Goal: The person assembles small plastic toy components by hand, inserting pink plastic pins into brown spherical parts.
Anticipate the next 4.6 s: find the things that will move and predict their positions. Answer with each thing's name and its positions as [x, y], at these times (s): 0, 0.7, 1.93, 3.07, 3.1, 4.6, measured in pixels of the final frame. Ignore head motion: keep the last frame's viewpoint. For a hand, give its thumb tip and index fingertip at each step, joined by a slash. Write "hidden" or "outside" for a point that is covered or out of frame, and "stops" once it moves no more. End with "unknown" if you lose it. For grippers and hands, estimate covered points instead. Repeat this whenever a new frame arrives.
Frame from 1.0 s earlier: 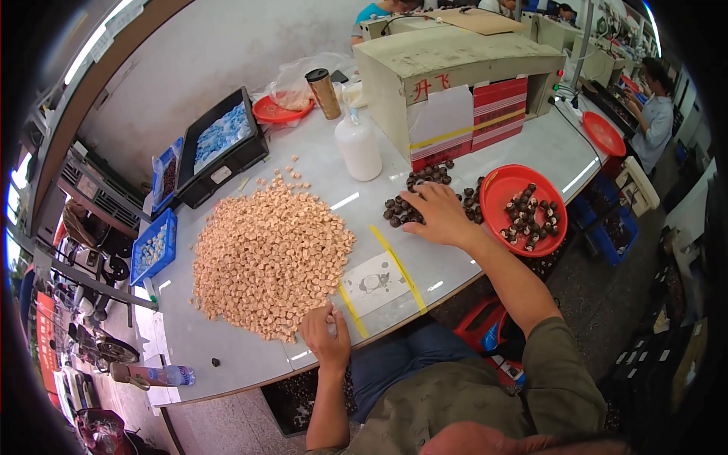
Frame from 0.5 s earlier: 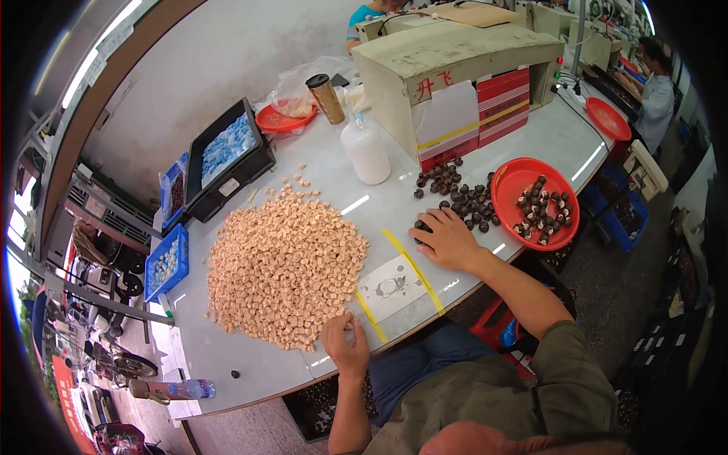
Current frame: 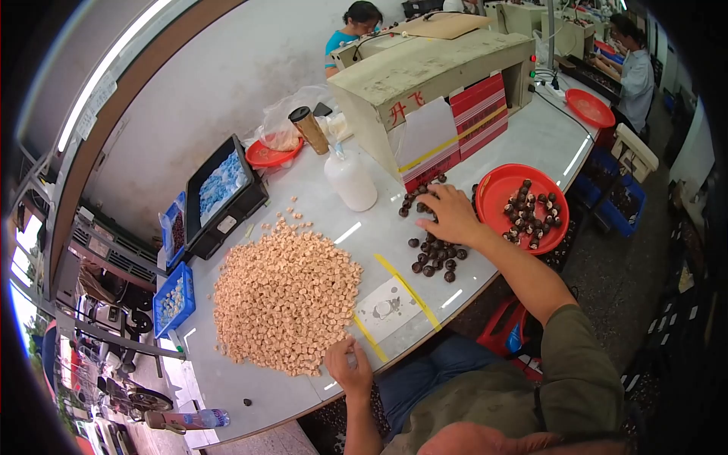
cluster of brown spherical parts: [423, 200] [411, 206] [408, 213] [418, 232] [414, 235] [427, 225]
left hand: [356, 344]/[353, 339] [358, 342]/[355, 338] [361, 341]/[356, 337] [360, 341]/[356, 338] [360, 343]/[356, 339] [371, 330]/[365, 326]
right hand: [419, 227]/[418, 200] [408, 219]/[417, 194] [386, 204]/[391, 196] [410, 224]/[412, 211] [404, 226]/[405, 214] [438, 292]/[430, 282]

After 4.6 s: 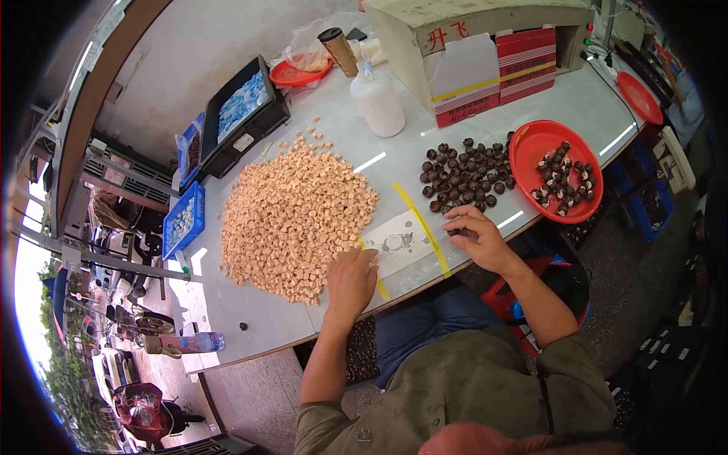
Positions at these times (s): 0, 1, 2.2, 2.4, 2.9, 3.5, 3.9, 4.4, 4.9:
handful of brown spherical parts: [461, 231] [432, 247] [432, 245] [431, 244] [427, 247] [428, 249] [436, 243] [436, 248] [542, 190]
small pink plastic pin: hidden hidden hidden hidden [399, 244] [420, 251] [429, 243] hidden hidden
left hand: [376, 264]/[371, 259] [367, 264]/[366, 256] [382, 249]/[384, 241] [382, 250]/[384, 242] [396, 247]/[395, 238] [417, 254]/[417, 243] [405, 249]/[402, 232] [378, 246]/[374, 232] [358, 257]/[353, 249]
right hand: [453, 235]/[445, 223] [430, 259]/[421, 242] [428, 257]/[419, 238] [427, 255]/[419, 236] [422, 258]/[418, 240] [421, 260]/[419, 238] [428, 251]/[424, 232] [428, 254]/[425, 243] [541, 186]/[546, 175]

